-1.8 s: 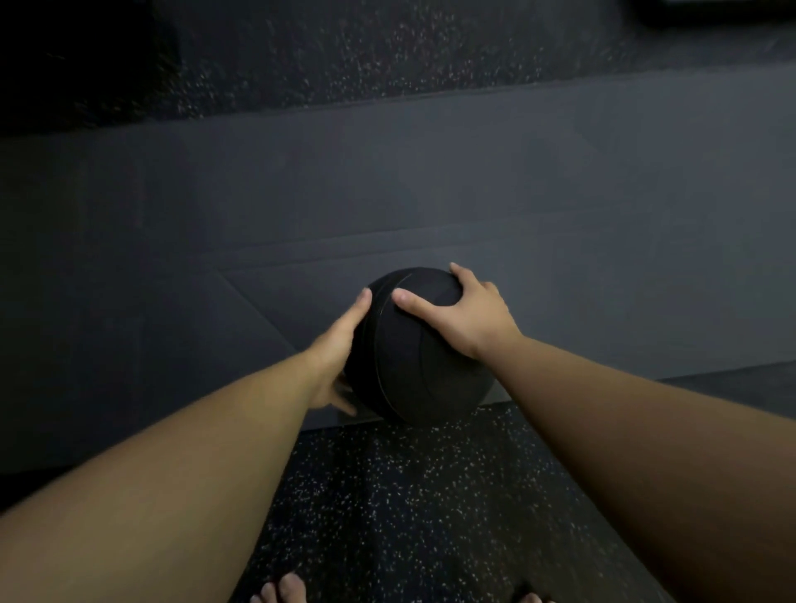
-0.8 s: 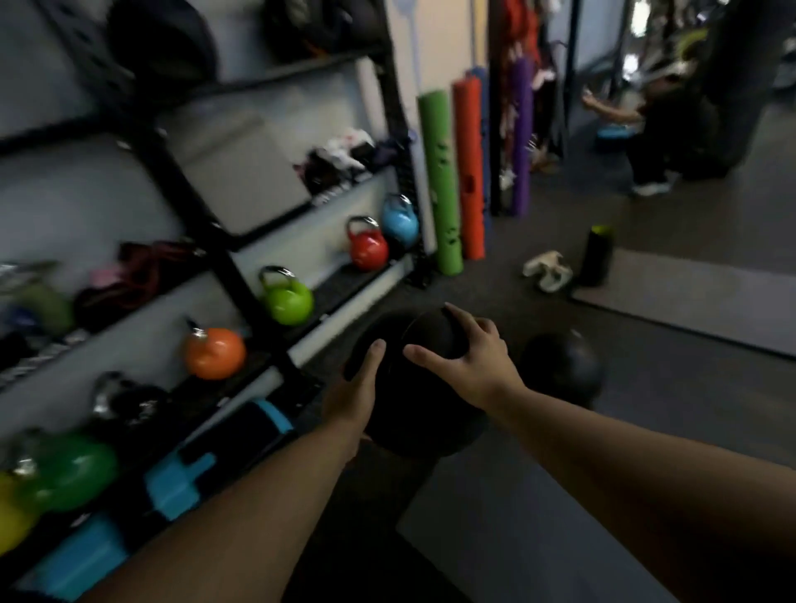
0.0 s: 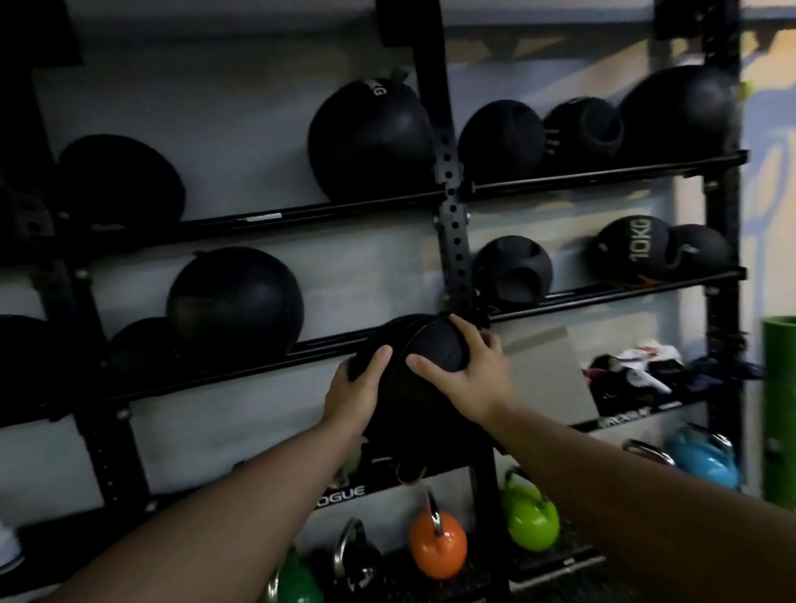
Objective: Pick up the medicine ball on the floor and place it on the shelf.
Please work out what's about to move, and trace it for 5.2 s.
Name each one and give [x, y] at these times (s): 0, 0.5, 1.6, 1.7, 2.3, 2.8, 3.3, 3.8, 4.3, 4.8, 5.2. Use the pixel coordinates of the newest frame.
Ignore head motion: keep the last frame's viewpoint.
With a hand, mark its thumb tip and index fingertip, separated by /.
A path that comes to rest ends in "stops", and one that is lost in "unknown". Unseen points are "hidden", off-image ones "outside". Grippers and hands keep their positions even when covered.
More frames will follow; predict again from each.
small black medicine ball: [414, 383] [355, 286] [349, 314] stops
left hand: [388, 338]/[374, 349] [338, 255]/[331, 265] [349, 339]/[345, 334] [367, 353]/[358, 350] [620, 391]/[589, 384] outside outside outside outside outside outside
right hand: [411, 350]/[447, 307] [351, 265]/[377, 244] [372, 327]/[376, 315] [402, 341]/[407, 332] [685, 392]/[707, 394] outside unknown

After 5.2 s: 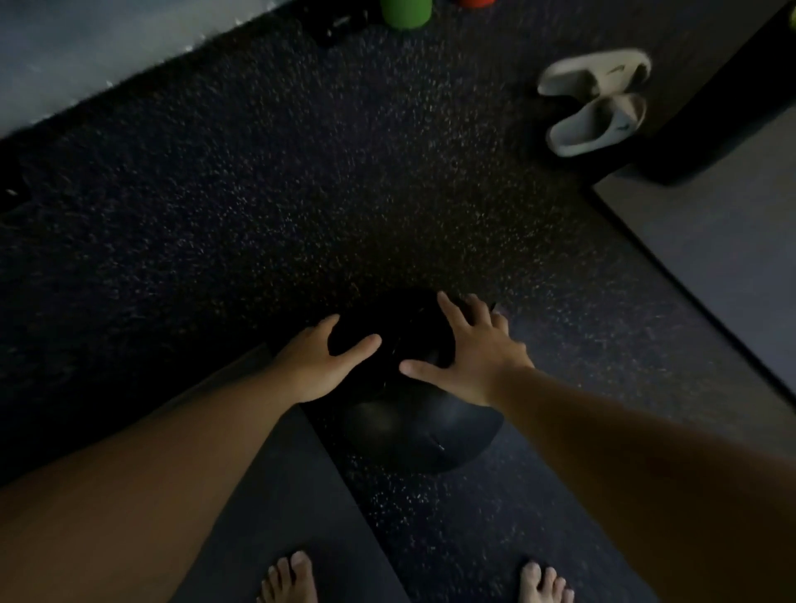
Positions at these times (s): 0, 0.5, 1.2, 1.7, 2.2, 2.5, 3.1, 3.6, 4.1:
large black stitched medicine ball: [413, 380] [416, 377] outside hidden hidden hidden hidden hidden hidden
left hand: [382, 333]/[345, 315] [353, 316]/[361, 344] outside unknown

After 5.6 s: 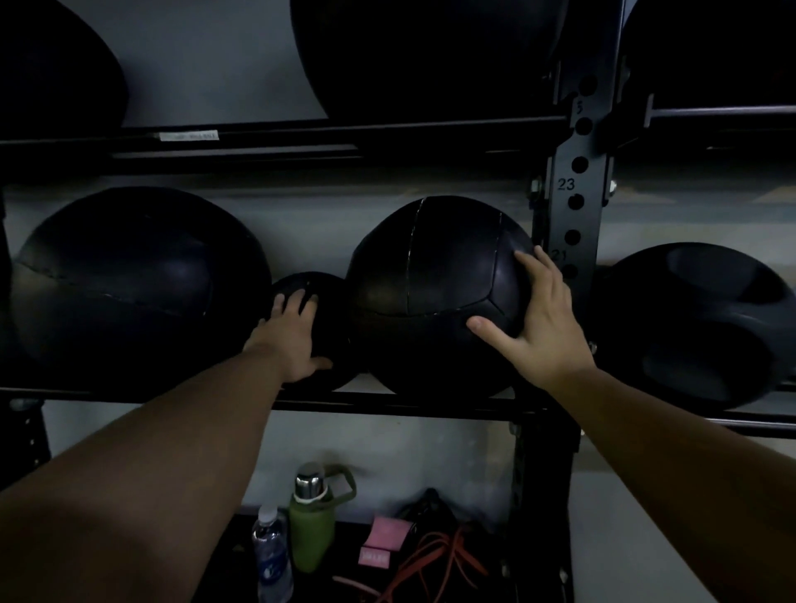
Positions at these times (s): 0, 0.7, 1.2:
left hand: [334, 364]/[313, 290] [338, 340]/[314, 266] [327, 349]/[306, 270]
right hand: [472, 319]/[519, 253] [392, 303]/[420, 228] [403, 288]/[432, 224]

